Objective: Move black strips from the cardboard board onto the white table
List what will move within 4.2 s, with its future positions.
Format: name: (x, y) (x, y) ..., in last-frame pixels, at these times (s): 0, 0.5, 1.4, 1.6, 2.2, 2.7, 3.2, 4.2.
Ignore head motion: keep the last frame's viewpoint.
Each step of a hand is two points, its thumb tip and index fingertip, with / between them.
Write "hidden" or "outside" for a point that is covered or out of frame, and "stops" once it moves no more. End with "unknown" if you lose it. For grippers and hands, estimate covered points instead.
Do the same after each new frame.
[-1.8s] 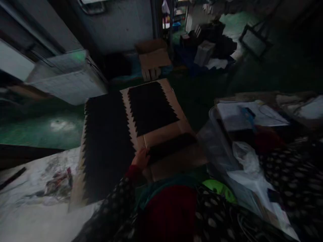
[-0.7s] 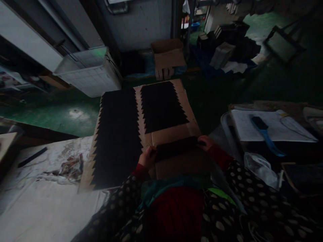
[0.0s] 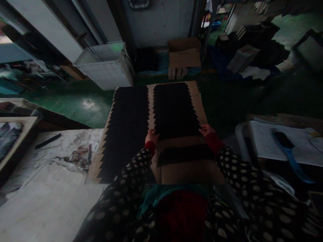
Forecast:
black strip: hidden hidden (186, 154) (186, 154) (187, 154) (180, 142) stops
stack of black strips: (185, 155) (185, 155) (186, 160) (186, 160) (187, 162) (184, 159) (184, 159) (186, 165)
left hand: (158, 135)/(154, 131) (159, 135)/(155, 130) (166, 165)/(166, 160) (166, 166)/(167, 162) (165, 167)/(168, 158) (158, 150)/(158, 145) (159, 141)/(156, 136) (169, 168)/(169, 161)
right hand: (199, 128)/(201, 127) (199, 129)/(201, 127) (205, 161)/(206, 155) (206, 162)/(207, 158) (207, 166)/(207, 164) (203, 143)/(203, 138) (200, 135)/(202, 132) (200, 158)/(201, 154)

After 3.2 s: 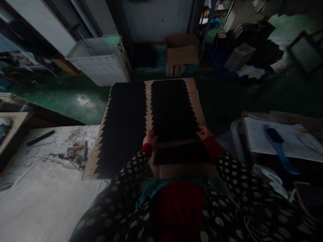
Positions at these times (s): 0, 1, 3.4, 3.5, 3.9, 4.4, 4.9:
blue-handled brush: (279, 149) (279, 149) hidden hidden hidden (288, 148) (290, 157)
stack of black strips: (182, 154) (183, 160) stops
left hand: (157, 137)/(154, 132) (167, 162)/(167, 156) (163, 182)/(167, 173) (165, 180)/(169, 172) (167, 177)/(171, 170) (169, 171)/(169, 164) (167, 172)/(167, 167)
right hand: (197, 131)/(200, 128) (197, 153)/(198, 149) unknown

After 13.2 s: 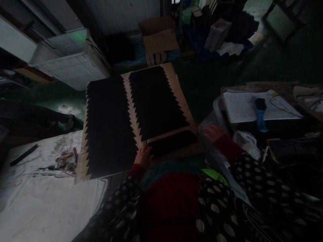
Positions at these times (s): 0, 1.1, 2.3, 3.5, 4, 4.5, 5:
black strip: (172, 140) (172, 140) (172, 140) (168, 148) (167, 137) (165, 135) (164, 135)
stack of black strips: (173, 146) (170, 149) (168, 163) (138, 183) (150, 171) (151, 169) (150, 173)
left hand: (152, 155)/(152, 148) (151, 157)/(151, 150) (150, 175)/(153, 170) (130, 191)/(136, 172) (145, 170)/(146, 152) (145, 169)/(146, 149) (145, 177)/(146, 157)
right hand: (206, 133)/(206, 129) (186, 140)/(188, 135) (186, 153)/(184, 150) (171, 147)/(171, 145) (169, 133)/(169, 132) (169, 131)/(170, 129) (163, 140)/(161, 138)

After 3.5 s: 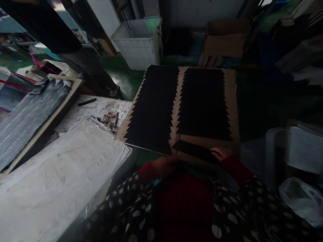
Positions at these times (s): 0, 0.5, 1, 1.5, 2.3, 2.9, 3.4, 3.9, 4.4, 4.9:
black strip: (197, 151) (201, 140) (199, 138) (201, 137) (203, 140) stops
stack of black strips: (189, 167) (193, 163) (195, 163) (193, 165) (164, 175) (97, 180) (68, 179) stops
left hand: (174, 169)/(181, 157) (184, 159)/(187, 145) (184, 158)/(187, 142) (182, 165)/(185, 149) (162, 174)/(167, 167) (87, 179)/(92, 173) (71, 181)/(73, 179) (122, 145)/(121, 141) (122, 144)/(120, 142) (119, 142)/(118, 141)
right hand: (213, 153)/(211, 150) (217, 139)/(215, 137) (216, 137)/(216, 135) (208, 142)/(207, 139) (169, 177)/(166, 169) (122, 176)/(122, 172) (145, 151)/(148, 148) (161, 153)/(163, 152) stops

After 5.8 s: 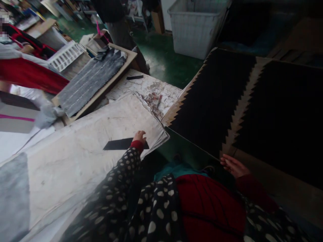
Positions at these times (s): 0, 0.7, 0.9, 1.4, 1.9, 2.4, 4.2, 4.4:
stack of black strips: (124, 144) (127, 143) (128, 143) (130, 143) (130, 143) (130, 143) hidden (154, 146)
black strip: hidden hidden hidden (186, 159) (282, 174) (284, 167) (275, 166) (275, 166)
right hand: (226, 161)/(224, 157) (235, 161)/(232, 159) (238, 163)/(234, 161) (235, 178)/(228, 155) outside outside (266, 164)/(264, 161) (237, 174)/(233, 157)

